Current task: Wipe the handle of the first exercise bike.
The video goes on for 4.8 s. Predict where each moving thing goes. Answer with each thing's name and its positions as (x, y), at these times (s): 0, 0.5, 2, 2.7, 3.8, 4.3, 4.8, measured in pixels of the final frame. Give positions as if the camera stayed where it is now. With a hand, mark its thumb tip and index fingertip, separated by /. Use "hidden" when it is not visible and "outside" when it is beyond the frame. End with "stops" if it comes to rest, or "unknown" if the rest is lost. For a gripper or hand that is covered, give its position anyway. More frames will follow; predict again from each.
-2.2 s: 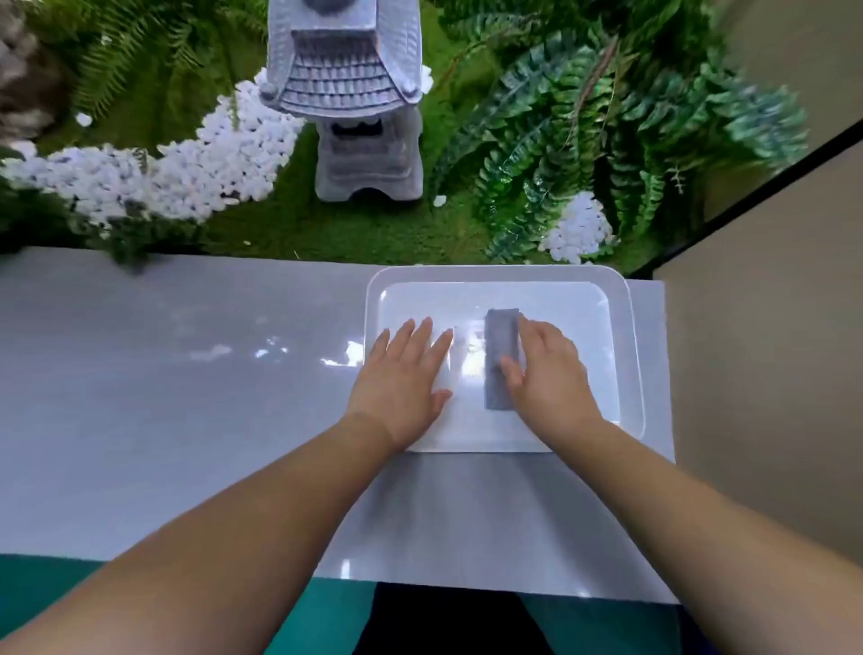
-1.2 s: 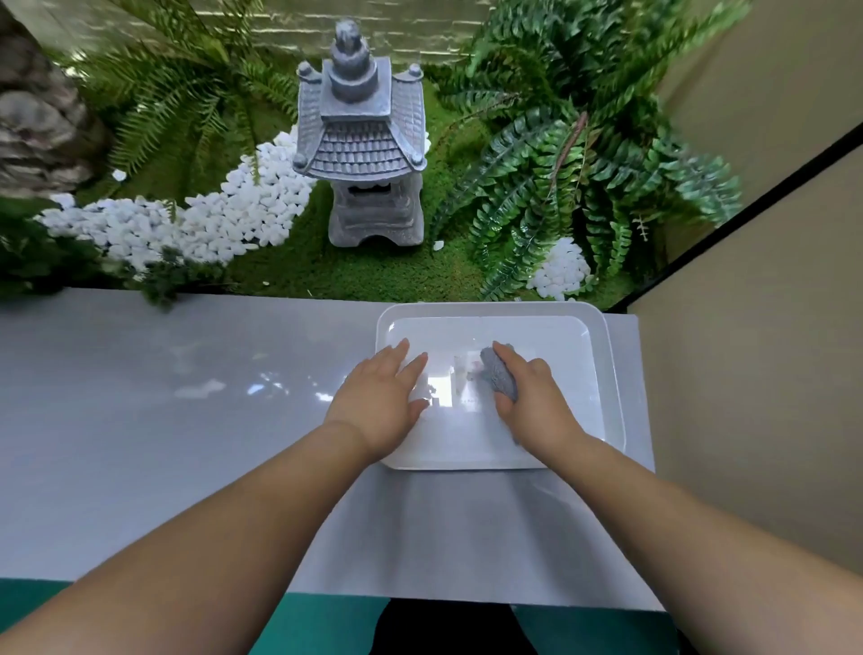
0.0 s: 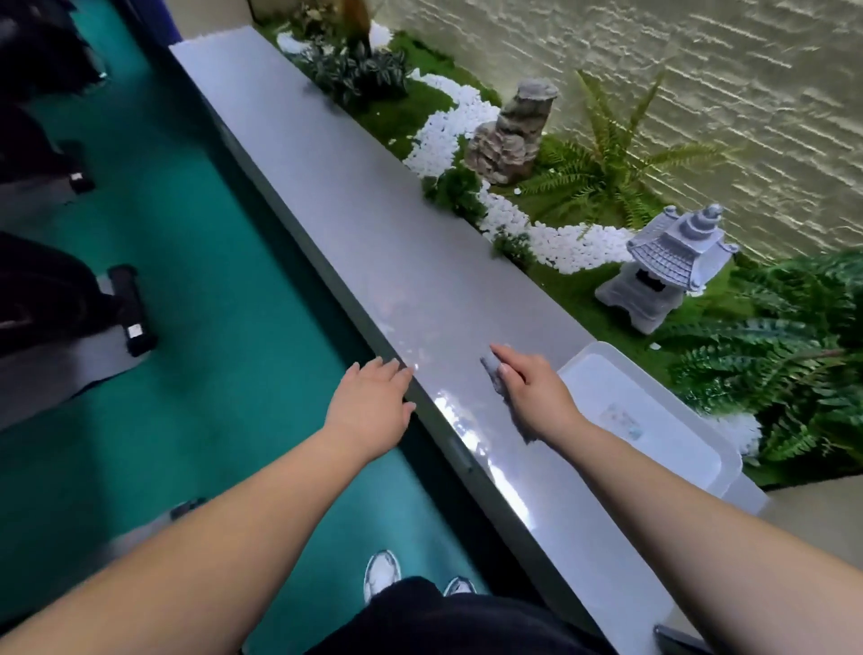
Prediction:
gray folded cloth: (498, 381) (330, 453) outside outside hidden hidden hidden
left hand: (414, 398)/(410, 358) (226, 549)/(215, 495) outside unknown
right hand: (502, 362)/(488, 344) (329, 452)/(325, 449) outside unknown

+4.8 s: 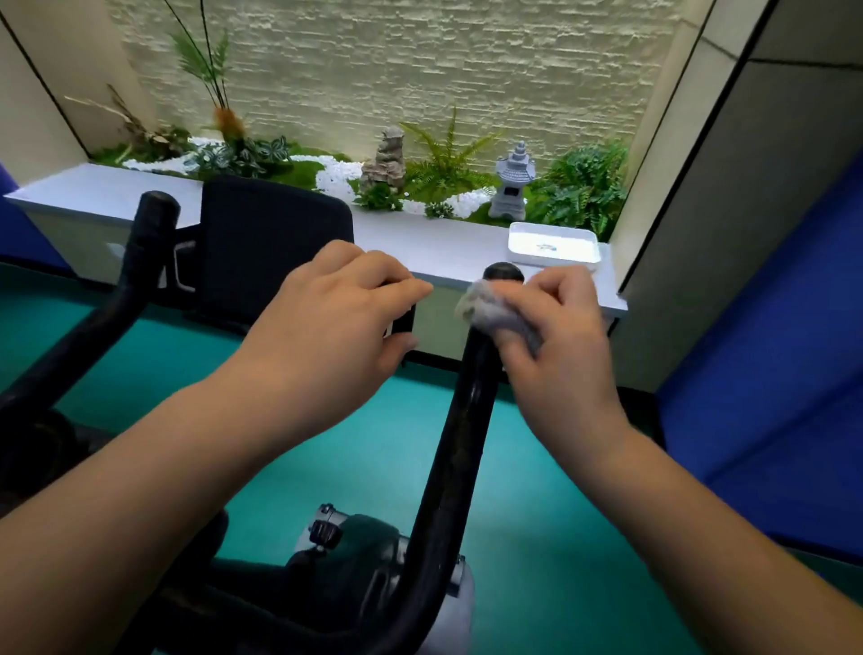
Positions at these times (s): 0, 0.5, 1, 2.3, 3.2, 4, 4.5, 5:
gray folded cloth: (496, 313) (479, 384) (479, 420) (526, 311) (516, 323) (473, 270) (451, 318) (439, 356)
left hand: (408, 342)/(419, 282) (402, 355)/(416, 286) (393, 347)/(417, 299) (408, 335)/(424, 295) (413, 313)/(429, 294) (400, 321)/(420, 286) (392, 335)/(415, 287) (385, 340)/(412, 288)
right hand: (486, 316)/(480, 284) (474, 385)/(456, 351) (462, 430)/(450, 393) (536, 274)/(514, 279) (528, 280)/(494, 285) (461, 281)/(457, 255) (445, 333)/(432, 318) (435, 365)/(439, 357)

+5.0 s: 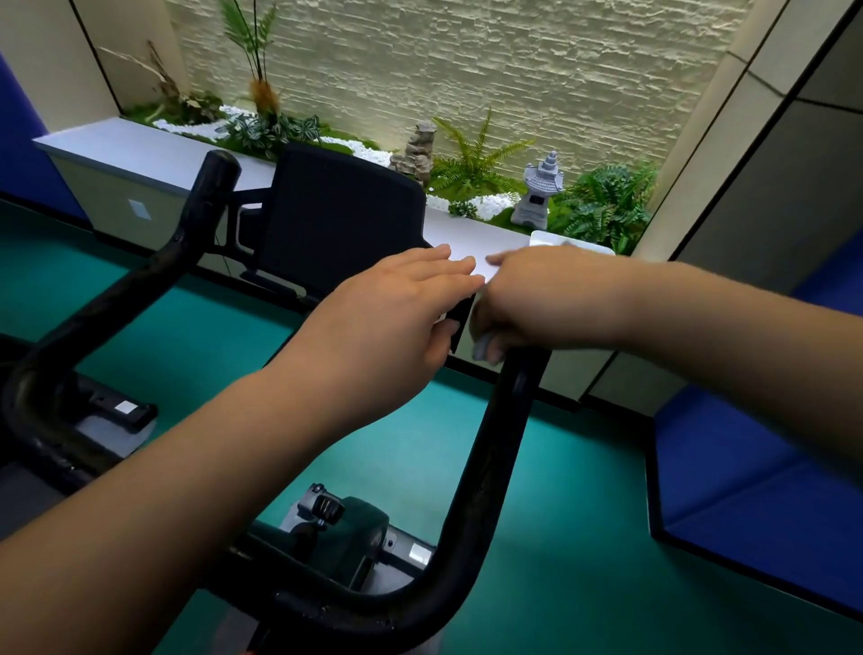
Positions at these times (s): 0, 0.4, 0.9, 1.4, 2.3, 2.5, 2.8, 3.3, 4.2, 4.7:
gray folded cloth: (483, 346) (468, 377) (467, 388) (473, 383) (575, 345) (548, 378) (541, 387) (506, 416) (488, 445) (462, 510)
left hand: (443, 322)/(472, 275) (436, 312)/(465, 280) (439, 307)/(466, 278) (443, 306)/(469, 273) (450, 315)/(471, 273) (448, 316)/(470, 271) (449, 319)/(471, 268) (443, 337)/(479, 262) (276, 457)/(317, 423) (215, 431)/(282, 404)
right hand: (478, 354)/(481, 347) (460, 387)/(489, 369) (459, 401)/(478, 383) (462, 398)/(463, 388) (599, 300)/(588, 284) (566, 337)/(542, 329) (536, 359)/(547, 318) (487, 406)/(492, 371) (463, 440)/(465, 402) (437, 506)/(433, 464)

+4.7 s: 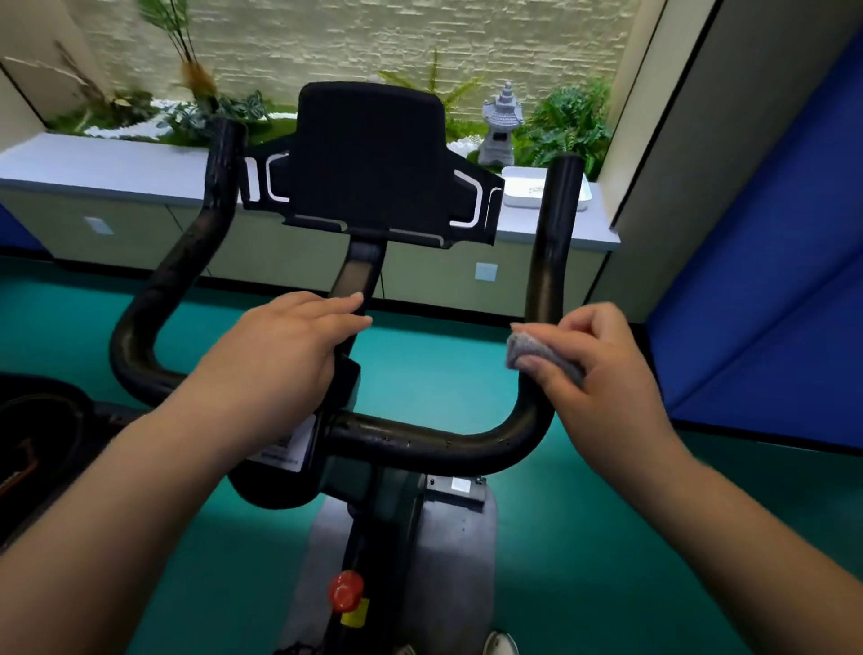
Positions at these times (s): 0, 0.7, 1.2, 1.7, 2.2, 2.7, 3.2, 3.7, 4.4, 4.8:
gray folded cloth: (537, 352) (539, 356) (559, 346) (559, 372) (550, 421) (552, 337) (509, 323) (502, 333) (498, 326) (501, 315)
right hand: (515, 357)/(506, 324) (521, 355)/(522, 311) (572, 306)/(547, 308) (569, 334)/(537, 358) (559, 351)/(518, 378) (548, 326)/(549, 282) (495, 331)/(487, 310) (498, 336)/(511, 334) (498, 334)/(508, 332) (496, 323)/(502, 320)

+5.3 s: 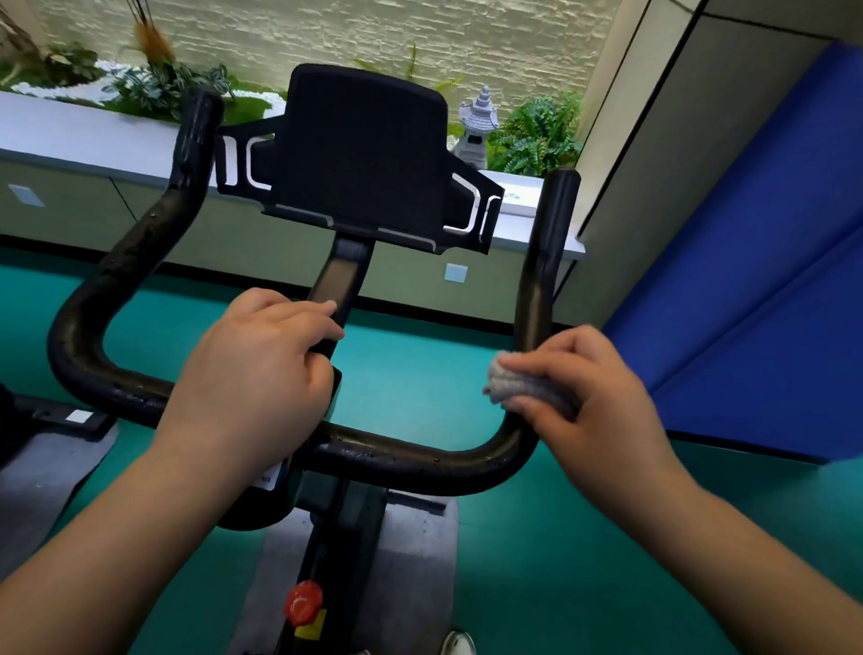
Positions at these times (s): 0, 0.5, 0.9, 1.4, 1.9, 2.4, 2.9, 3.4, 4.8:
gray folded cloth: (526, 386) (527, 430) (517, 440) (506, 452) (437, 431) (431, 431) (459, 451) (477, 554) (476, 513)
left hand: (303, 350)/(335, 332) (305, 350)/(335, 333) (301, 368)/(330, 350) (296, 383)/(325, 365) stops
right hand: (506, 399)/(499, 357) (516, 440)/(506, 393) (512, 451)/(498, 405) (509, 452)/(492, 413) (424, 428)/(451, 444) (412, 420)/(451, 432) (446, 451)/(427, 433) (477, 510)/(501, 513) (454, 513)/(472, 497)

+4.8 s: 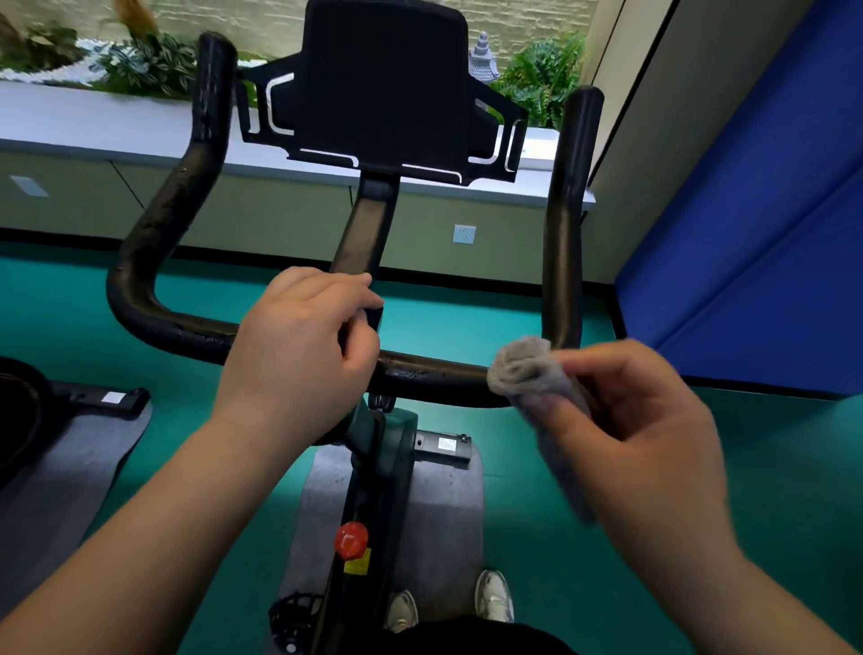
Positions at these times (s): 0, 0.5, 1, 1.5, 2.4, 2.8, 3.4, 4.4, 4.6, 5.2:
gray folded cloth: (542, 394) (450, 387) (413, 377) (423, 350) (492, 361) (423, 336) (463, 480) (427, 464) (404, 458) (488, 461)
left hand: (349, 313)/(372, 302) (326, 331)/(352, 298) (313, 334)/(349, 299) (309, 334)/(349, 298) (301, 335)/(347, 296) (300, 335)/(345, 296) (304, 334)/(346, 296) (302, 332)/(345, 296) (303, 334)/(342, 295) (337, 314)/(366, 288)
right hand: (521, 397)/(538, 380) (463, 396)/(444, 369) (429, 376)/(410, 355) (413, 353)/(396, 350) (416, 351)/(440, 369) (388, 347)/(402, 349) (436, 441)/(432, 426) (401, 422)/(413, 394) (384, 413)/(393, 392) (473, 427)/(477, 395)

